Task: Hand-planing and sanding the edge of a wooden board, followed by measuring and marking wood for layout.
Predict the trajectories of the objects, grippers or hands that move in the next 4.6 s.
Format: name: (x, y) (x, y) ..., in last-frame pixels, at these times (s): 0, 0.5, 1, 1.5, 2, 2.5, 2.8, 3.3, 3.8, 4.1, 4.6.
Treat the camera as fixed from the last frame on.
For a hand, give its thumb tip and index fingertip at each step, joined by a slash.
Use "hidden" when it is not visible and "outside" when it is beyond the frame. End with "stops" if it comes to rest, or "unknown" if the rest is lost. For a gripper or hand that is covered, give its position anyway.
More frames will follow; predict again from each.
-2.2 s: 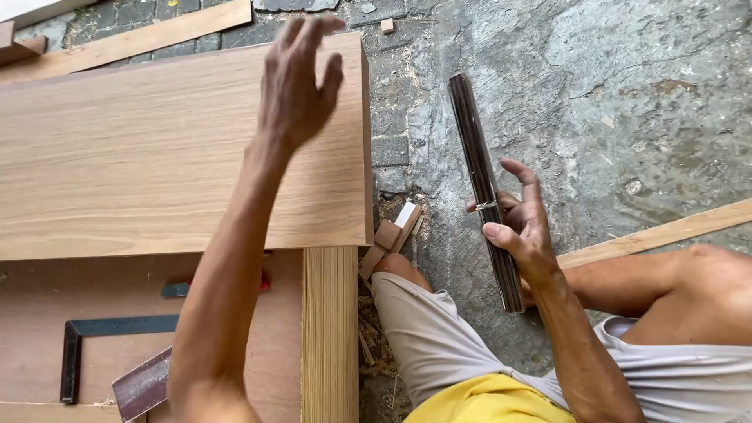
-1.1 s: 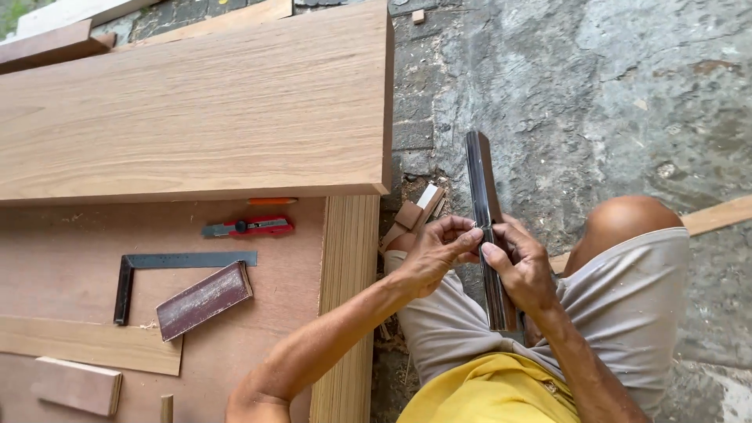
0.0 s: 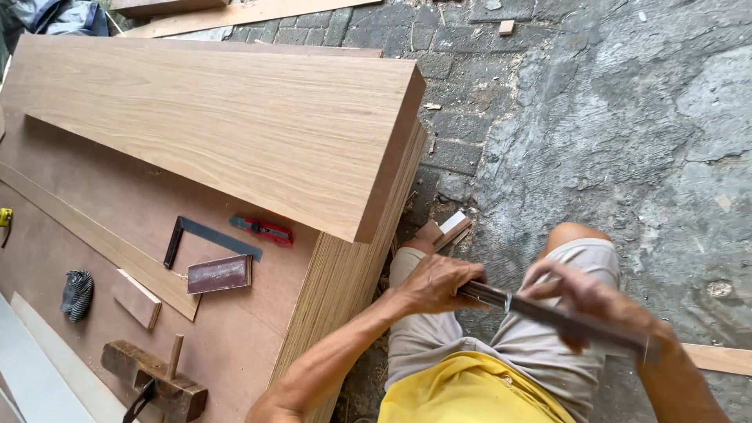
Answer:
long dark wooden hand plane: (550, 320) (514, 208) (456, 241) (404, 155) (403, 167) (395, 163) (424, 102) (386, 202) (369, 242) (368, 260) (385, 228)
left hand: (486, 304)/(477, 285) (454, 328)/(454, 277) (377, 103)/(380, 113) (389, 52)/(381, 74) (387, 53)/(384, 67) (387, 51)/(383, 73) (387, 53)/(384, 68) (389, 53)/(386, 71) (390, 50)/(390, 62) (393, 54)/(390, 67) (390, 51)/(392, 57)
right hand: (545, 305)/(529, 291) (474, 245)/(482, 237) (445, 263)/(475, 249) (392, 167)/(431, 165) (386, 181)/(429, 178) (379, 170)/(388, 171) (410, 106)/(438, 118) (362, 212)/(414, 205) (347, 254)/(383, 233) (344, 274)/(389, 252) (359, 244)/(416, 228)

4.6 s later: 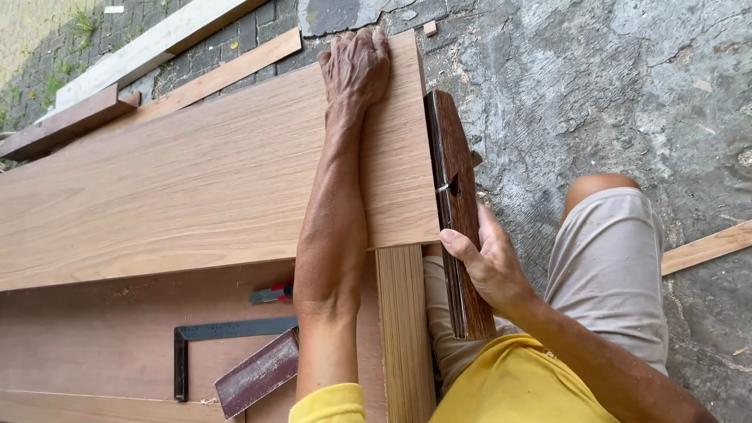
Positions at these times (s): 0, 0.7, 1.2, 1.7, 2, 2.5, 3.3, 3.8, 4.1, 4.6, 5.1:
long dark wooden hand plane: (459, 211) (447, 145) (462, 253) (449, 163) (442, 112) (462, 252) (465, 257) (430, 44) (438, 97) (436, 82) (453, 195)
left hand: (380, 29)/(376, 44) (378, 30)/(373, 53) (378, 32)/(374, 54) (379, 34)/(370, 64) (374, 27)/(369, 61) (375, 24)/(367, 53) (376, 27)/(370, 51) (374, 27)/(368, 59) (371, 30)/(368, 57) (374, 29)/(367, 57) (373, 36)/(371, 61)
right hand: (448, 236)/(485, 202) (426, 162)/(473, 142) (439, 284)/(443, 251) (428, 186)/(475, 158) (417, 127)/(462, 109) (440, 282)/(448, 248) (437, 288)/(460, 243) (406, 59)/(447, 49) (416, 117)/(463, 91) (413, 95)/(461, 78) (433, 223)/(482, 190)

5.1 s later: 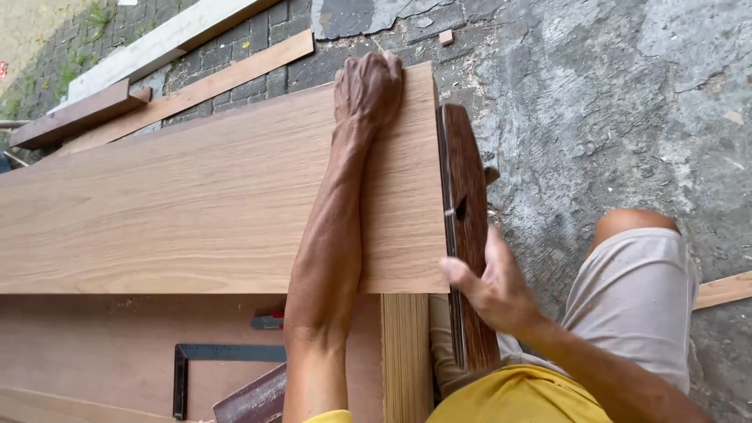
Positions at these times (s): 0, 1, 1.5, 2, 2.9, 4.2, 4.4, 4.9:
long dark wooden hand plane: (468, 233) (478, 284) (466, 224) (453, 112) (457, 133) (468, 233) (456, 125) (452, 85)
right hand: (446, 265)/(498, 226) (455, 325)/(504, 269) (443, 252)/(496, 212) (426, 130)/(475, 98) (434, 158)/(483, 128) (445, 265)/(497, 225) (432, 142)/(481, 120) (428, 107)/(478, 80)

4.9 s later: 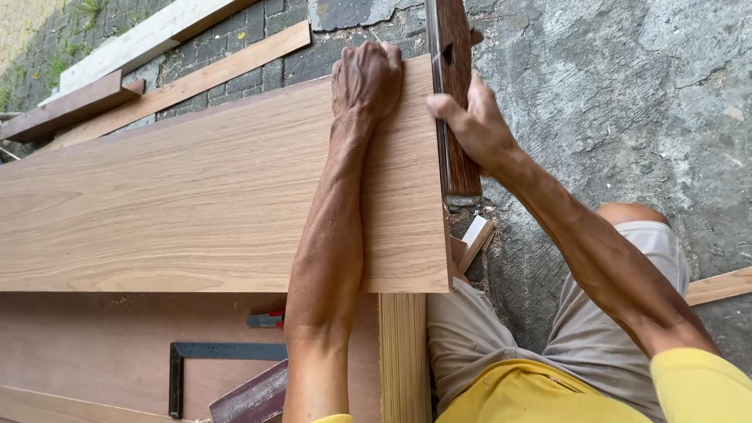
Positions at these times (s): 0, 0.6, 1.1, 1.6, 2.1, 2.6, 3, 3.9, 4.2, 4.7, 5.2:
long dark wooden hand plane: (454, 80) (470, 234) (480, 328) (455, 94) (471, 220) (479, 319) (459, 167) (460, 150) (468, 202) (475, 254) (459, 168)
left hand: (389, 45)/(384, 73) (398, 38)/(389, 41) (388, 50)/(387, 63) (390, 49)/(383, 71) (395, 41)/(388, 60) unknown
right hand: (429, 102)/(479, 74) (447, 273)/(500, 223) (457, 369)/(460, 318) (430, 116)/(480, 92) (446, 258)/(497, 209) (456, 355)/(461, 301) (438, 193)/(490, 160) (437, 182)/(457, 175) (447, 241)/(499, 193) (456, 296)/(458, 251) (436, 191)/(480, 171)

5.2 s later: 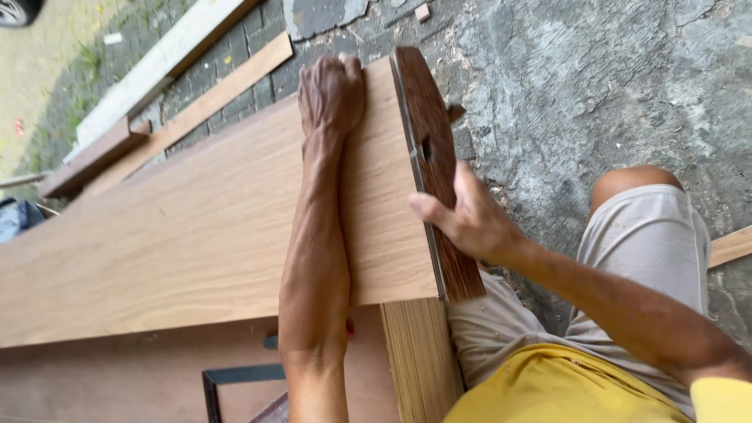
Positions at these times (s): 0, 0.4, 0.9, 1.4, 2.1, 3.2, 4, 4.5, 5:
long dark wooden hand plane: (435, 172) (415, 81) (411, 69) (417, 112) (449, 233) (540, 292) (625, 278) (556, 399) outside
left hand: (345, 59)/(341, 89) (344, 64)/(348, 97) (347, 60)/(349, 96) (351, 60)/(352, 87) (352, 52)/(349, 84) (350, 48)/(332, 83) (422, 232)/(412, 203) (254, 398)/(211, 391) outside/(253, 401)
right hand: (411, 202)/(459, 169) (400, 95)/(420, 104) (400, 86)/(426, 88) (402, 140)/(433, 124) (431, 265)/(448, 239) (528, 317)/(516, 291) (593, 304)/(583, 278) (596, 411)/(572, 351) outside

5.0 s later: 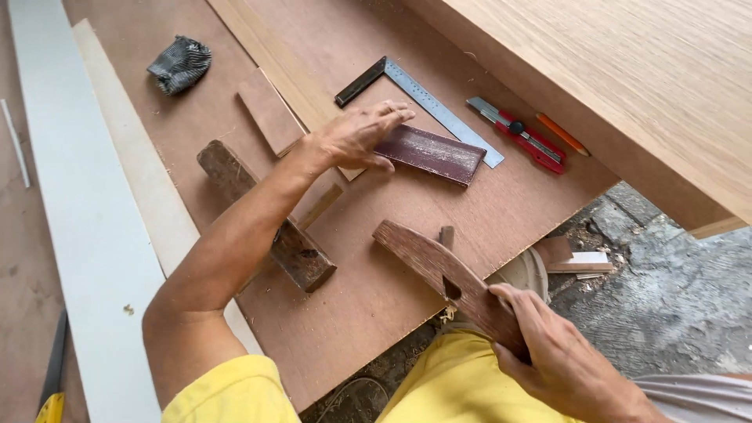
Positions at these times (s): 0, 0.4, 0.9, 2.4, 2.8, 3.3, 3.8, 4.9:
long dark wooden hand plane: (452, 286) (385, 229) (455, 261) hidden hidden hidden hidden hidden
maroon sanding block: (430, 154) (432, 106) (679, 270) (746, 216) (742, 230) (749, 225) outside outside
left hand: (389, 172)/(412, 111) (395, 141)/(401, 90) (625, 224)/(691, 174) outside outside outside outside outside
right hand: (496, 348)/(488, 292) (420, 285)/(422, 242) outside/(622, 244) outside outside outside outside outside

